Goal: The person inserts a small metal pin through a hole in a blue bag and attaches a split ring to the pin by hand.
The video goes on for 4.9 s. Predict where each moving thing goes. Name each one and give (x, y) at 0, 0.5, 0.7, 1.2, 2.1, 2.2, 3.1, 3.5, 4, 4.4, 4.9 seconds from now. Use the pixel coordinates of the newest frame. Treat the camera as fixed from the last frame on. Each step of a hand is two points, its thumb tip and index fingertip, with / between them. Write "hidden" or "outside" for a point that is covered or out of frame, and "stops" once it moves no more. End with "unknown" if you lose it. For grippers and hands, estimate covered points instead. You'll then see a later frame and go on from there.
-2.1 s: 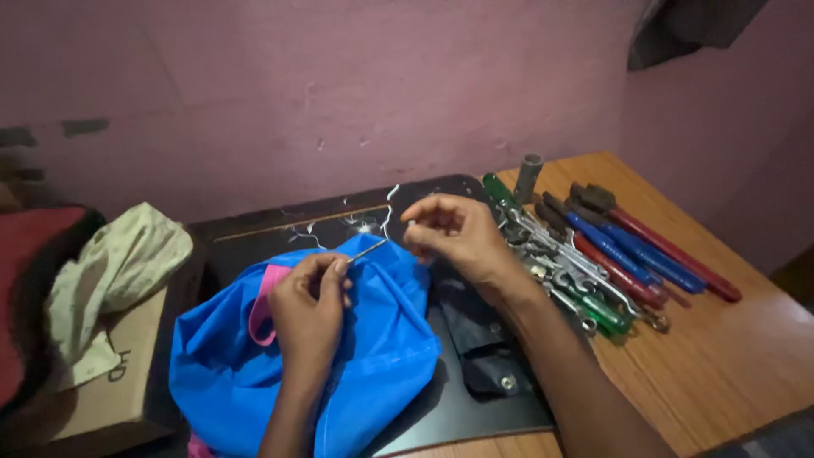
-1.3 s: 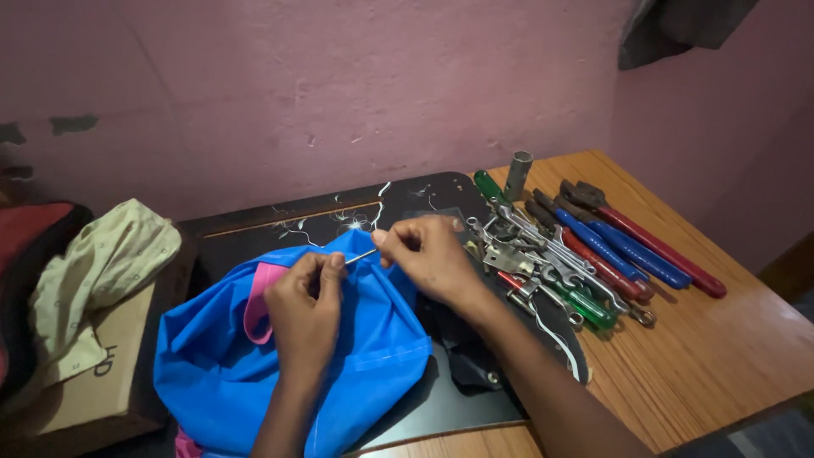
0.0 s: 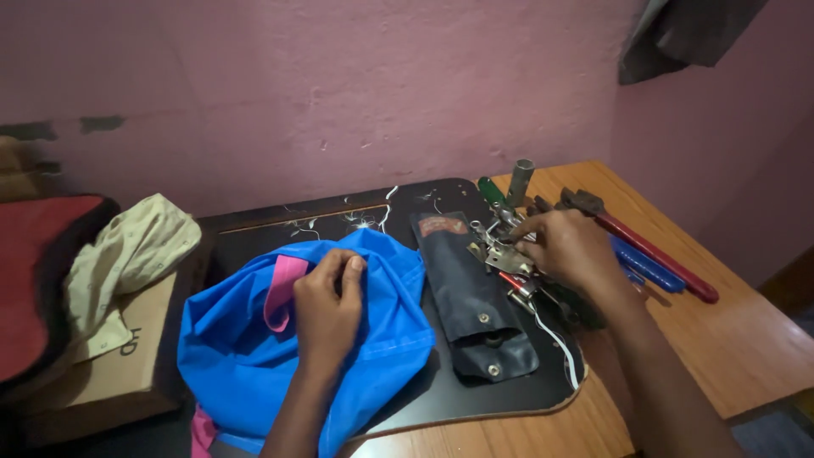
left hand: (357, 259)/(359, 265) (353, 256)/(349, 243) (354, 258)/(366, 240) (322, 251)/(323, 246) (344, 258)/(349, 259) (344, 259)/(349, 260) (344, 260)/(349, 261) (340, 260)/(347, 269) stops
right hand: (521, 249)/(515, 238) (503, 225)/(504, 215) (382, 237)/(385, 228) (381, 258)/(369, 245) (370, 246)/(358, 241) (371, 244)/(359, 239) (367, 257)/(359, 244) (365, 260)/(359, 249) (363, 255)/(359, 249) (364, 263)/(358, 249) (360, 253)/(362, 253)

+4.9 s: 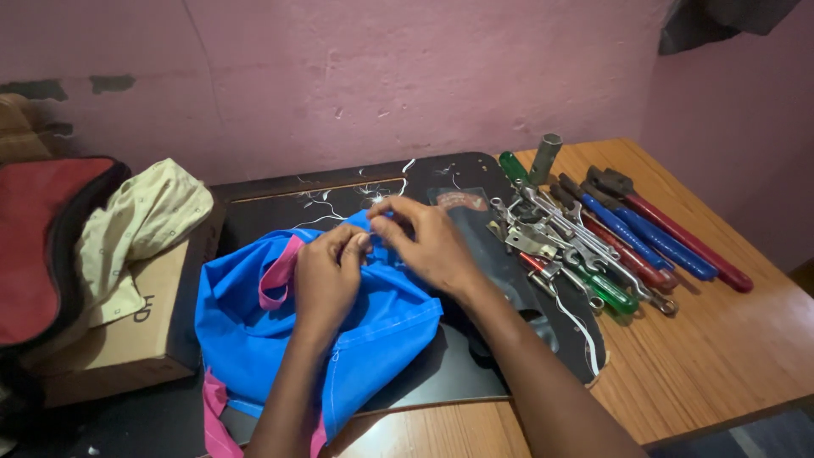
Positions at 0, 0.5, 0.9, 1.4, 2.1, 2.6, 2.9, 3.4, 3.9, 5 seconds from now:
right hand: (379, 227)/(380, 227) (375, 230)/(376, 229) (377, 241)/(379, 225) (383, 225)/(378, 231) (418, 244)/(383, 228) (417, 246)/(380, 226) (416, 247)/(376, 225) (413, 247)/(376, 226) (374, 238)/(369, 228) (371, 241)/(370, 224)

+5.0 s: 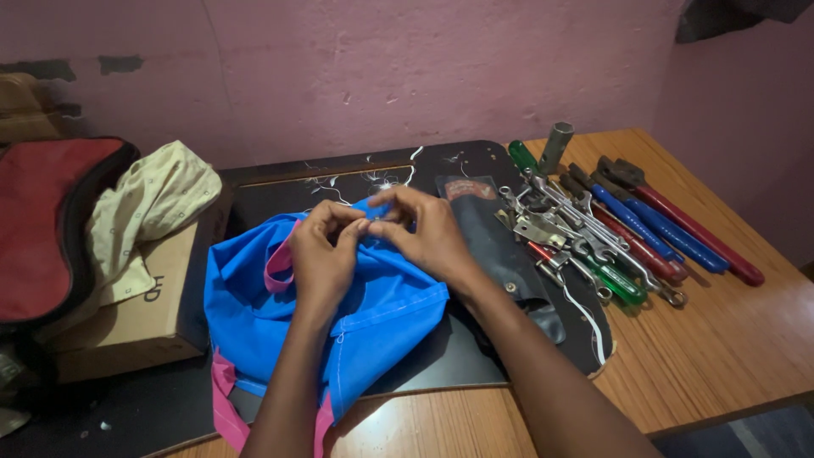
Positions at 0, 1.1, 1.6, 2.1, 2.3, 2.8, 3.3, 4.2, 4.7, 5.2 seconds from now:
right hand: (378, 227)/(377, 210) (374, 219)/(376, 216) (374, 222)/(376, 211) (375, 217)/(375, 203) (373, 216)/(374, 203) (375, 205)/(375, 219) (374, 218)/(376, 212) (379, 221)/(378, 203) (377, 223)/(377, 206) (379, 212)/(379, 215)

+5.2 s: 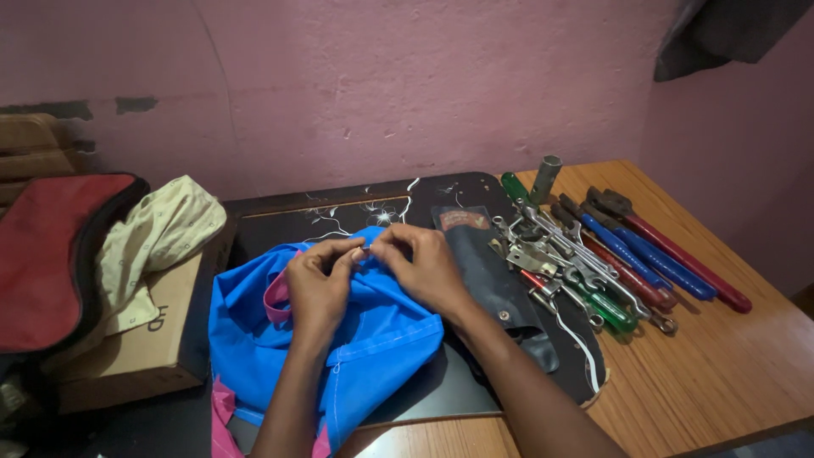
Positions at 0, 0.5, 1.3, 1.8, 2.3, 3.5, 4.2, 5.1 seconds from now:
right hand: (377, 242)/(378, 244) (389, 224)/(377, 239) (374, 248)/(375, 238) (371, 258)/(373, 237) (374, 245)/(372, 239) (371, 248)/(371, 236) (380, 232)/(376, 235) (380, 243)/(381, 240)

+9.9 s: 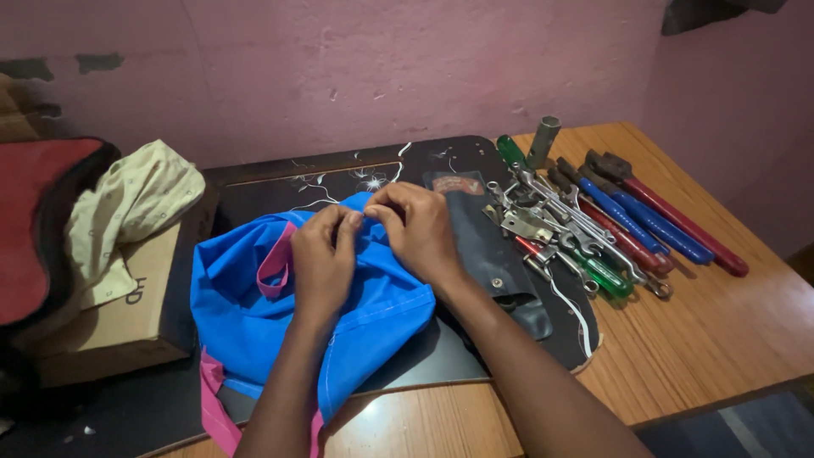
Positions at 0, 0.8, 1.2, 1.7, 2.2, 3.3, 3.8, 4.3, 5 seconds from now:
blue fabric bag with pink handles: (312, 302) (312, 302) (312, 302) (312, 302) (312, 302) (313, 292) (315, 259) stops
left hand: (356, 215)/(354, 222) (358, 213)/(349, 234) (357, 211)/(348, 236) (356, 214)/(351, 233) (348, 212)/(351, 213) (265, 196)/(275, 234) (321, 251)/(289, 239) (280, 256)/(268, 241) (275, 251)/(257, 233)
right hand: (373, 209)/(374, 207) (374, 206)/(375, 206) (373, 208)/(374, 206) (370, 213)/(369, 208) (454, 160)/(456, 153) (368, 276)/(329, 255) (363, 250)/(378, 240) (323, 268)/(327, 261) (325, 276)/(335, 270)

